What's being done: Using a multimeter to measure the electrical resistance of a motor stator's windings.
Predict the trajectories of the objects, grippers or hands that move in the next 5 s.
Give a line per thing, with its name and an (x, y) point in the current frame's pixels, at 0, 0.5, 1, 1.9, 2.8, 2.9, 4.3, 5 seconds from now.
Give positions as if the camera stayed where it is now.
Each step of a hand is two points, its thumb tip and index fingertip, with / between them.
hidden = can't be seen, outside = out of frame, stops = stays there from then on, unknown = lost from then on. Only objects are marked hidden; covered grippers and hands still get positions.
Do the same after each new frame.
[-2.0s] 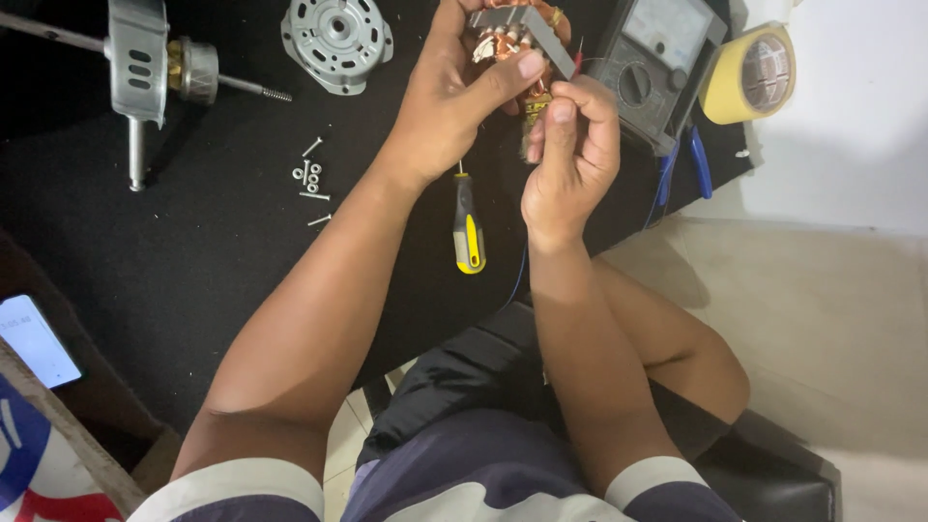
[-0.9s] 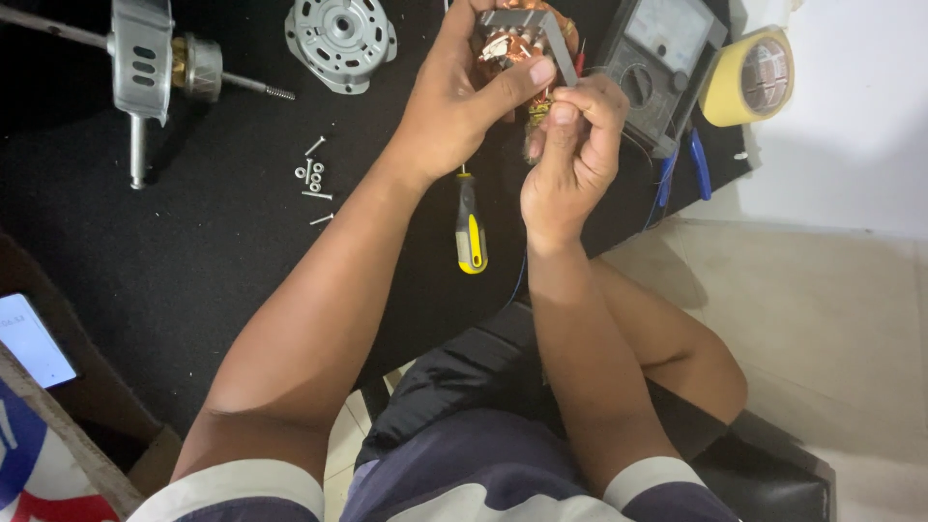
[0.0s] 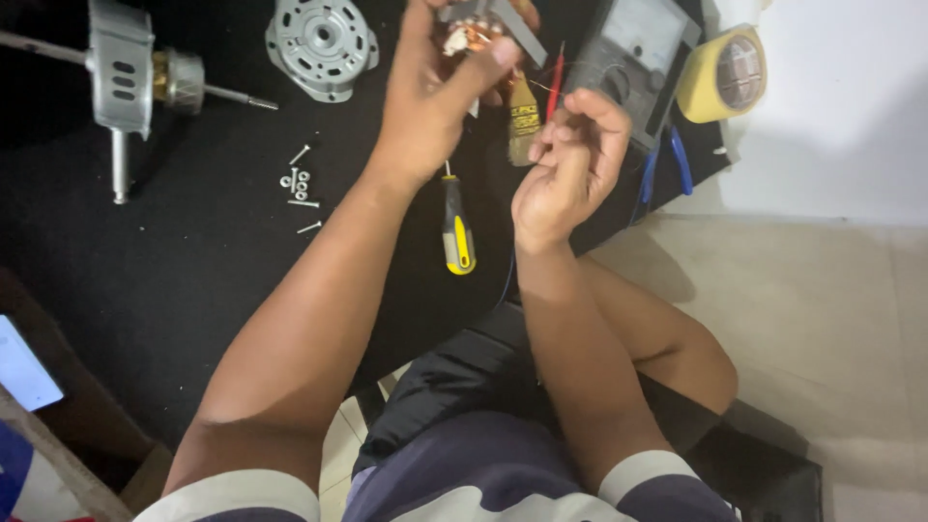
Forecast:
motor stator with copper windings: (490, 22) (453, 6) (446, 14) (476, 39) (492, 60) (492, 61) (501, 66) (500, 65)
red multimeter probe with blue lead: (554, 90) (554, 90) (515, 154) (522, 145) (556, 128) (553, 128) (539, 119) (535, 128)
left hand: (504, 56)/(486, 3) (459, 21)/outside (468, 34)/outside (488, 52)/(482, 23) (503, 76)/(490, 40) (503, 75)/(493, 48) (515, 84)/(500, 60) (514, 91)/(496, 52)
right hand: (566, 140)/(582, 100) (573, 130)/(584, 113) (548, 176)/(559, 139) (580, 152)/(564, 109) (581, 136)/(578, 115) (583, 136)/(578, 112) (586, 127)/(571, 106) (598, 135)/(580, 122)

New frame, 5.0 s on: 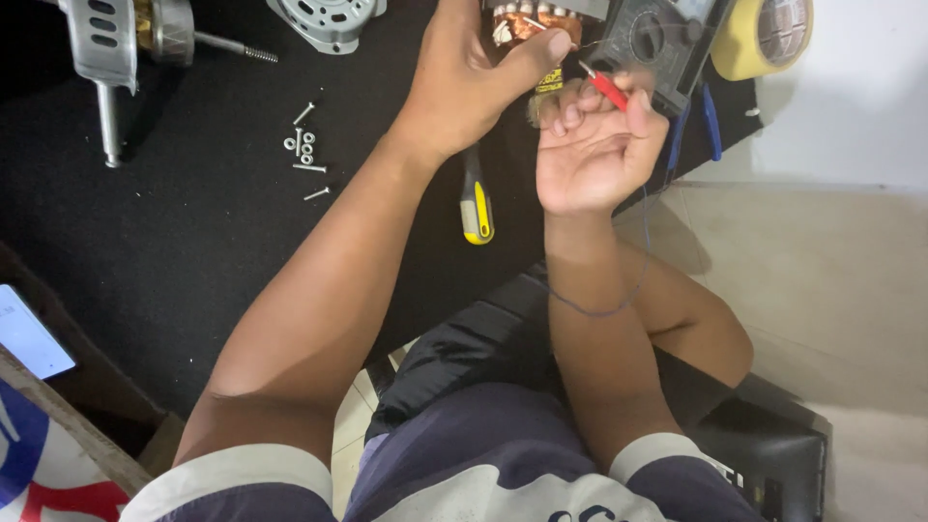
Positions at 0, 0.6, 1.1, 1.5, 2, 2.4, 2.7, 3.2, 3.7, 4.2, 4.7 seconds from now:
motor stator with copper windings: (542, 15) (558, 29) (565, 37) (564, 38) (566, 37) (563, 36) (565, 38) (563, 36) (550, 14) stops
red multimeter probe with blue lead: (613, 94) (627, 137) (623, 133) (625, 133) (627, 148) (621, 143) (623, 143) (614, 143) (618, 110) (610, 97) (607, 91)
left hand: (556, 47)/outside (569, 74)/(547, 14) (582, 81)/(571, 25) (574, 74)/(568, 43) (572, 80)/(568, 26) (565, 85)/(562, 25) (568, 89)/(564, 23) (563, 86)/(561, 16) (554, 54)/outside (561, 60)/outside (561, 64)/outside
right hand: (642, 100)/(625, 86) (624, 97)/(626, 60) (611, 92)/(604, 83) (607, 94)/(604, 82) (601, 103)/(607, 90) (598, 99)/(608, 81) (605, 97)/(609, 79) (625, 99)/(608, 80) (671, 99)/(622, 93) (632, 99)/(619, 84) (631, 95)/(616, 82)

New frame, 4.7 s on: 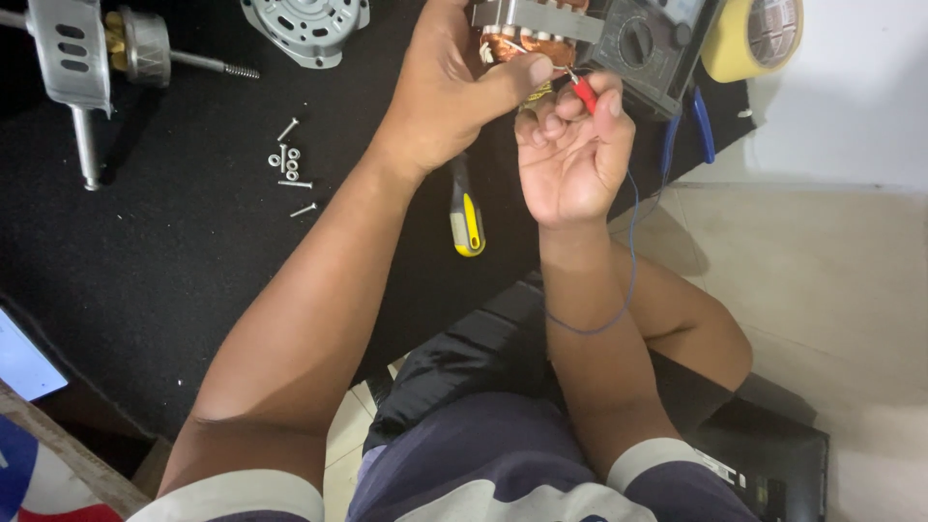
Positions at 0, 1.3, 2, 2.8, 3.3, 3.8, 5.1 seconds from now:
motor stator with copper windings: (534, 25) outside (506, 2) (489, 0) outside outside outside
red multimeter probe with blue lead: (589, 99) (544, 177) (575, 137) (569, 167) (621, 175) (746, 252) hidden
left hand: (540, 74)/outside (515, 10)/outside (531, 38)/outside (521, 27)/outside outside (522, 4)/outside outside
right hand: (613, 102)/(597, 90) (542, 178)/(527, 177) (612, 112)/(582, 128) (518, 152)/(521, 143) (674, 152)/(671, 143) (829, 244)/(785, 255) outside

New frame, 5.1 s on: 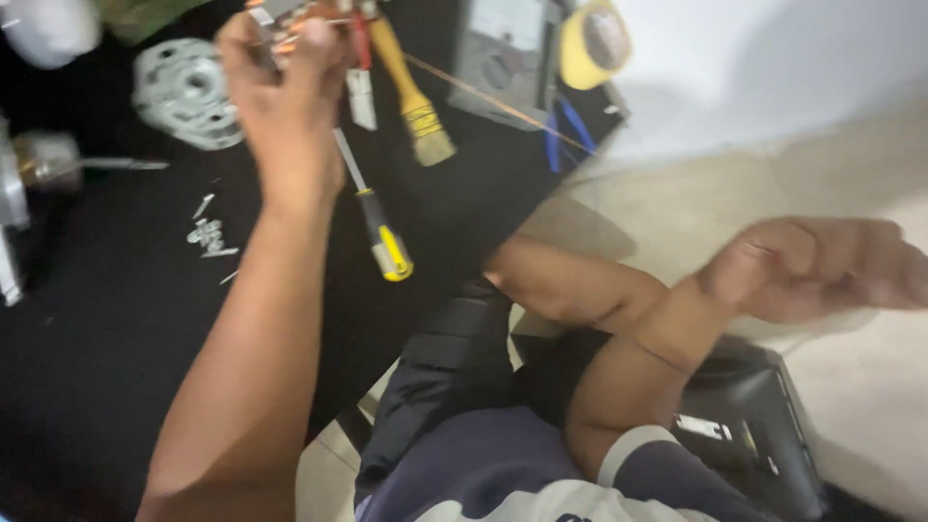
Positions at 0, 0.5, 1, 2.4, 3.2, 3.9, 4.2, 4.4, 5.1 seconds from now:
motor stator with copper windings: (294, 22) (314, 24) (344, 18) (400, 84) (405, 91) (417, 100) (421, 104) (422, 104) (414, 99)
left hand: (311, 37)/(274, 17) (325, 35)/outside (339, 45)/outside (413, 134)/(396, 83) (417, 136)/(397, 90) (428, 141)/(415, 92) (431, 146)/(420, 101) (431, 145)/(420, 101) (424, 142)/(412, 93)
right hand: (913, 298)/(922, 300) (884, 335)/(885, 337) (762, 262)/(769, 261) (433, 138)/(429, 128) (427, 149)/(434, 132) (431, 147)/(455, 142) (440, 146)/(465, 143) (438, 146)/(468, 114) (451, 138)/(461, 122)

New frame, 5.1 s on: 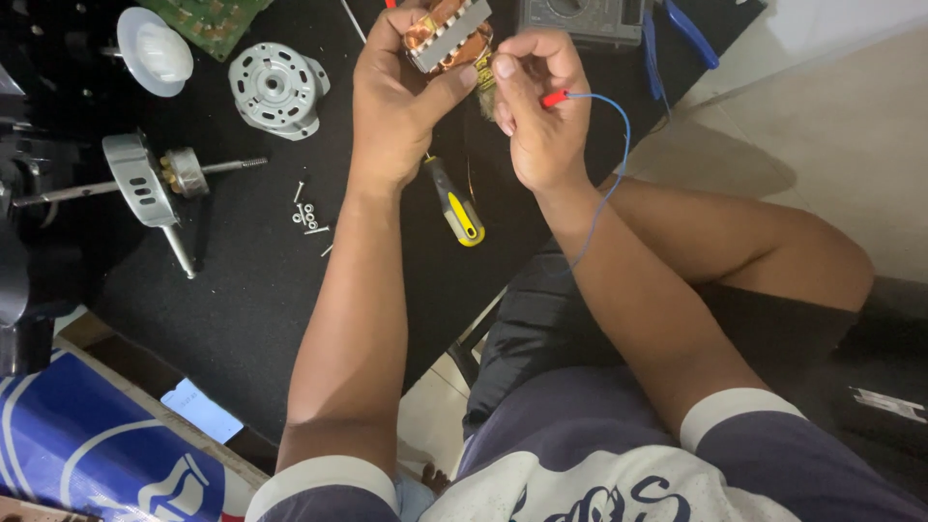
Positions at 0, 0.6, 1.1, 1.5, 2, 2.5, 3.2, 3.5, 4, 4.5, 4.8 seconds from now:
motor stator with copper windings: (448, 35) (456, 35) (444, 26) (452, 30) (433, 18) (407, 8) outside outside outside (302, 4) (302, 11)
red multimeter probe with blue lead: (551, 100) (547, 94) (544, 104) (545, 118) (531, 142) (518, 113) (493, 174) (506, 151) (579, 243) (624, 299) hidden
left hand: (471, 83)/(442, 28) (474, 81)/(446, 29) (461, 63)/(433, 10) (471, 75)/(445, 16) (458, 60)/(427, 7) (426, 47)/outside outside outside (271, 14)/outside (275, 49)/outside (274, 52)/outside
right hand: (499, 71)/(509, 48) (503, 61)/(504, 47) (498, 68)/(500, 54) (509, 71)/(516, 55) (483, 103)/(491, 73) (461, 92)/(464, 66) (426, 152)/(429, 155) (439, 138)/(467, 94) (643, 247)/(642, 225) (623, 317)/(612, 284) (683, 322)/(674, 297)

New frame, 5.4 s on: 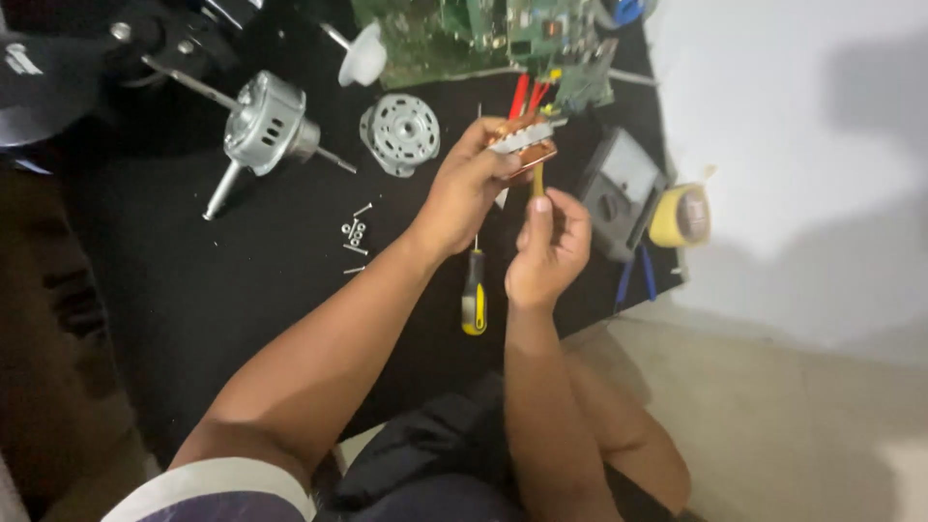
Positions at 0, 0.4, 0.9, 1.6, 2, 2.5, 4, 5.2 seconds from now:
motor stator with copper windings: (523, 145) (537, 158) (539, 171) (534, 167) (537, 172) (540, 176) (531, 172) (520, 167)
left hand: (520, 163)/(518, 128) (512, 187)/(531, 148) (510, 197)/(533, 160) (506, 197)/(527, 149) (507, 199)/(530, 155) (517, 199)/(536, 159) (525, 207)/(532, 160) (523, 197)/(520, 153)
right hand: (542, 199)/(553, 189) (529, 203)/(532, 188) (531, 204)/(532, 199) (545, 208)/(543, 202) (544, 206)/(544, 199) (540, 206)/(544, 194) (565, 204)/(561, 196) (551, 206)/(569, 180)

